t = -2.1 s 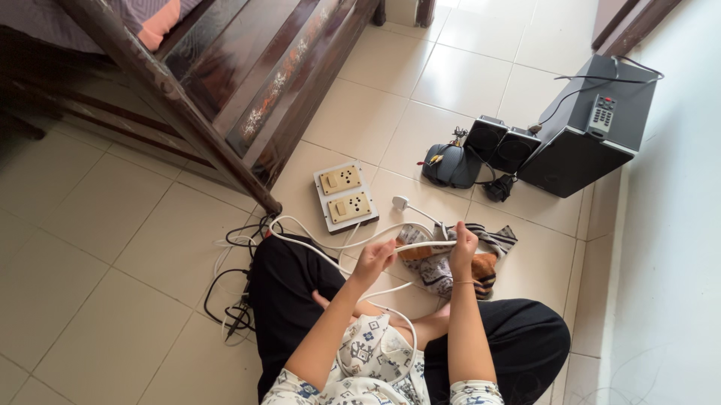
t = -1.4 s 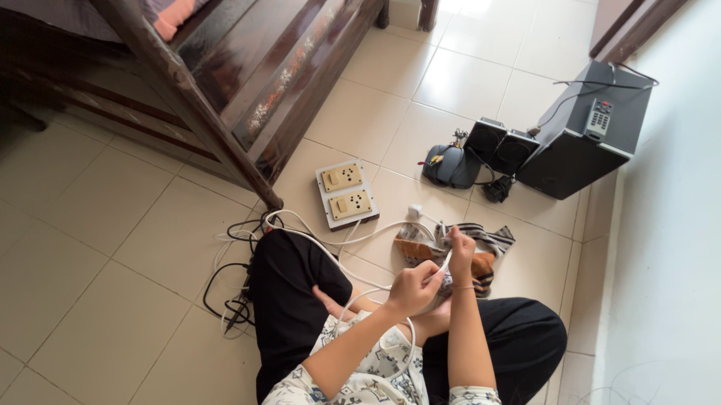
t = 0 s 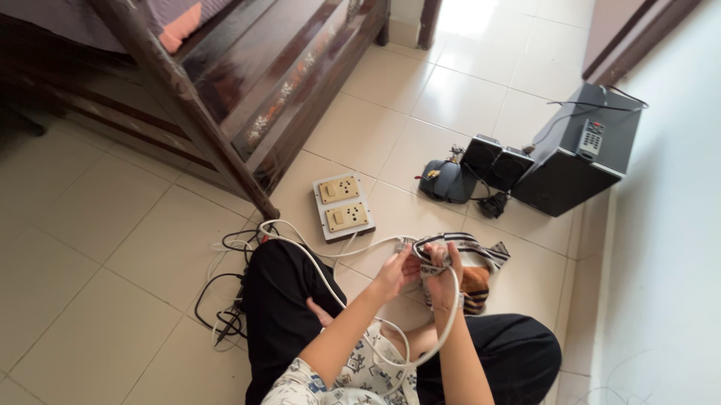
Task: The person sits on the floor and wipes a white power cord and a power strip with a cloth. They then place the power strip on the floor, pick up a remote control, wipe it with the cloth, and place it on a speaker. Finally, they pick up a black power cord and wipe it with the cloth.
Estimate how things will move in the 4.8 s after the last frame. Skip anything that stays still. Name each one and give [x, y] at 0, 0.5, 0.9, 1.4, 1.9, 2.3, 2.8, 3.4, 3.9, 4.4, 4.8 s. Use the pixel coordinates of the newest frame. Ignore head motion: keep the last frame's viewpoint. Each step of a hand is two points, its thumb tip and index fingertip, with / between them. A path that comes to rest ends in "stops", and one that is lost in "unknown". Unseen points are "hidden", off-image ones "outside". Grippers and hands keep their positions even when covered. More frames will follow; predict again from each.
white power cord with plug: [455, 295] [417, 283] [435, 295] [429, 294] [420, 299] [423, 293] [418, 296] [424, 296] [424, 296] [420, 292] [419, 302]
left hand: [405, 247]/[414, 257] [376, 223]/[391, 214] [419, 245]/[429, 231] [401, 240]/[408, 224] [401, 244]/[405, 230] [407, 239]/[410, 227] [412, 244]/[413, 229] [418, 249]/[419, 234] [416, 248]/[418, 232] [406, 245]/[404, 246] [395, 237]/[413, 234]
right hand: [455, 243]/[448, 264] [486, 241]/[473, 250] [449, 234]/[447, 247] [421, 251]/[423, 245] [416, 253]/[415, 244] [434, 248]/[434, 242] [420, 252]/[421, 245] [434, 248]/[433, 240] [436, 247]/[431, 236] [433, 246]/[437, 237] [412, 258]/[412, 252]

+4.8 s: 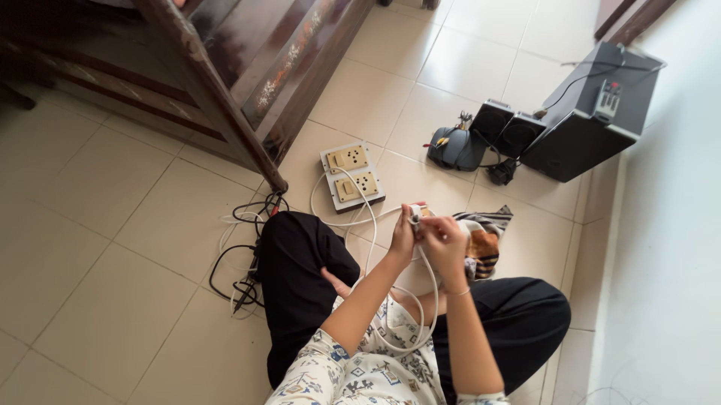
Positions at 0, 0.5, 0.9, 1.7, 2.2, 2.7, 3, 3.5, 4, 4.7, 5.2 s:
white power cord with plug: [430, 270] [418, 277] [429, 298] [416, 280] [413, 314] [397, 357] [414, 316] [419, 277] [413, 312] [422, 280] [414, 312]
striped orange and grey cloth: [480, 242] [470, 252] [467, 252] [466, 249] [463, 253] [462, 256] [466, 256] [468, 254] [462, 254] [473, 252] [466, 254]
left hand: [405, 207]/[422, 205] [399, 209]/[414, 215] [404, 219]/[415, 221] [402, 212]/[414, 218] [400, 210]/[412, 217] [392, 212]/[403, 223] [405, 221]/[415, 226] [398, 218]/[405, 226] [397, 216]/[406, 223] [403, 222]/[418, 221] [411, 227]/[417, 220]
right hand: [425, 227]/[425, 220] [414, 234]/[415, 228] [418, 232]/[416, 226] [409, 229]/[406, 223] [415, 228]/[414, 222] [406, 249]/[407, 244] [416, 230]/[418, 225] [430, 245]/[433, 242] [405, 247]/[403, 239] [434, 239]/[435, 232] [416, 243]/[420, 237]

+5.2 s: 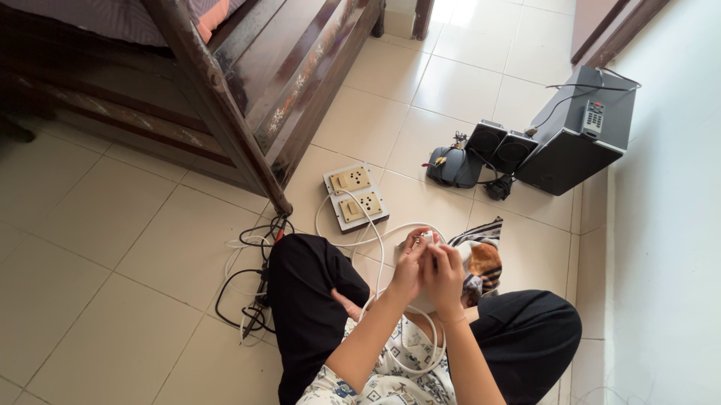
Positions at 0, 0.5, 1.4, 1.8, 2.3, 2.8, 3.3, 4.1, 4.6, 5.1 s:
white power cord with plug: [430, 322] [431, 321] [425, 294] [428, 293] [420, 283] [419, 282] [414, 280] [416, 282] [418, 283] [423, 288]
left hand: [420, 238]/[425, 231] [417, 240]/[425, 225] [409, 234]/[431, 235] [405, 241]/[427, 244] [400, 240]/[409, 251] [400, 239]/[408, 250] [398, 240]/[405, 256] [401, 241]/[422, 247] stops
right hand: [427, 253]/[432, 246] [432, 250]/[432, 242] [428, 245]/[426, 242] [422, 255]/[421, 253] [423, 260]/[423, 256] [423, 262]/[422, 258] [416, 267]/[416, 263] [421, 261]/[428, 261] stops

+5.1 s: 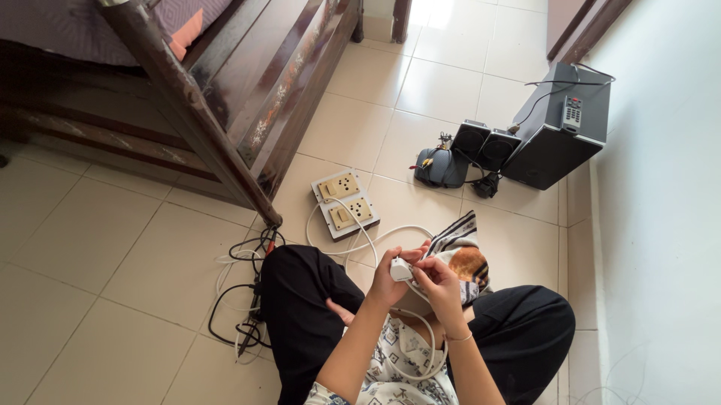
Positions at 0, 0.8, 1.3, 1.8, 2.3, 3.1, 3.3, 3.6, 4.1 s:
white power cord with plug: [417, 292] [425, 302] [429, 304] [428, 303] [425, 322] stops
left hand: [398, 247]/[418, 253] [402, 249]/[425, 255] [408, 250]/[432, 253] [407, 248]/[431, 253] [408, 247]/[430, 242] [397, 245]/[420, 239] stops
right hand: [415, 269]/[416, 266] [418, 274]/[418, 265] [421, 264]/[421, 267] [419, 266]/[421, 264] [421, 245]/[428, 255] [404, 249]/[414, 254] [402, 274]/[416, 276] [407, 265]/[421, 259] [406, 268]/[414, 261]

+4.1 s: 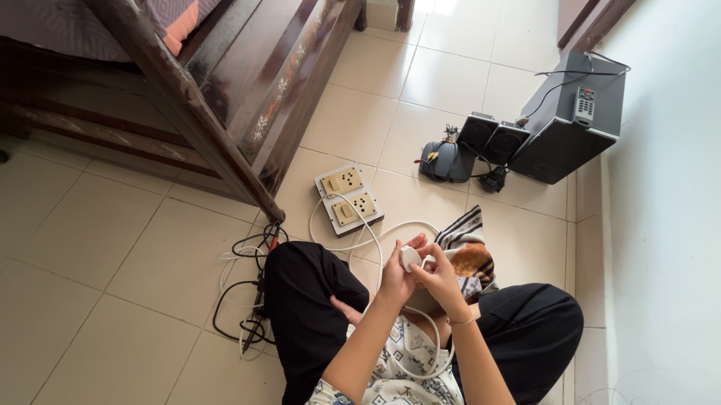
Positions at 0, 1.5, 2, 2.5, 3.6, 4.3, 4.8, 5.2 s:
white power cord with plug: [431, 322] [429, 315] [421, 279] [415, 315] [388, 255] [419, 253] [428, 272] [422, 225]
striped orange and grey cloth: [469, 256] [468, 255] [470, 257] [463, 256] [464, 252] [512, 231] stops
left hand: [397, 241]/[421, 237] [393, 241]/[416, 235] [389, 238]/[410, 233] [384, 239]/[405, 233] [289, 230]/[307, 233] [352, 247]/[365, 247] [398, 298]/[385, 285] [398, 226]/[397, 230]
right hand: [411, 266]/[419, 260] [406, 264]/[414, 257] [429, 249]/[433, 252] [393, 265]/[400, 261] [479, 228]/[495, 210] [450, 239]/[454, 227] [431, 222]/[433, 223] [447, 212]/[446, 211]

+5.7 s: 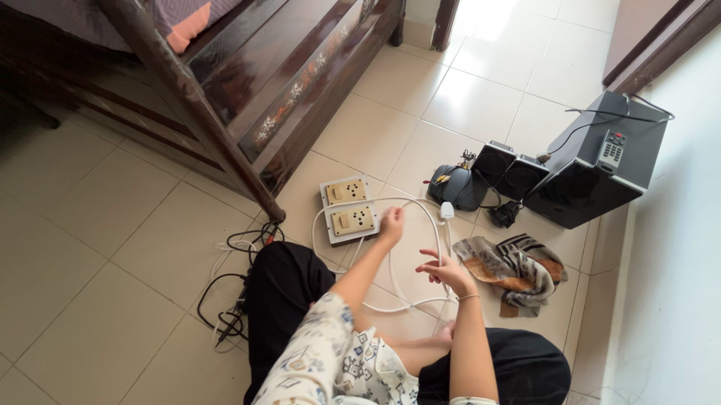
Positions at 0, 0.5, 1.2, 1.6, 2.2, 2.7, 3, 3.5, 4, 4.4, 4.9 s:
white power cord with plug: [433, 223] [438, 220] [411, 242] [394, 213] [394, 213] [394, 213] [394, 213] [398, 218] [372, 212] [369, 210] [415, 253]
two-socket power strip: [349, 209] [349, 209] [345, 204] [344, 205] [364, 194] [407, 205] [449, 217] [511, 206] [456, 198] [451, 203] [487, 199]
left hand: [404, 205]/[403, 205] [334, 218]/[329, 220] [359, 228]/[364, 226] [340, 210]/[328, 224] [357, 202]/[348, 188] [372, 181]/[370, 143] [456, 162]/[448, 117] [416, 203]/[430, 204] [427, 230]/[419, 203] [414, 232]/[413, 210] [423, 288]/[424, 274]
right hand: [423, 267]/[420, 252] [498, 243]/[503, 244] [399, 265]/[408, 273] [362, 205]/[371, 200] [386, 214]/[378, 213] [460, 213]/[453, 199] [496, 229]/[484, 215] [540, 241]/[520, 212] [486, 240]/[472, 220] [483, 239]/[471, 222] [517, 239]/[504, 219]

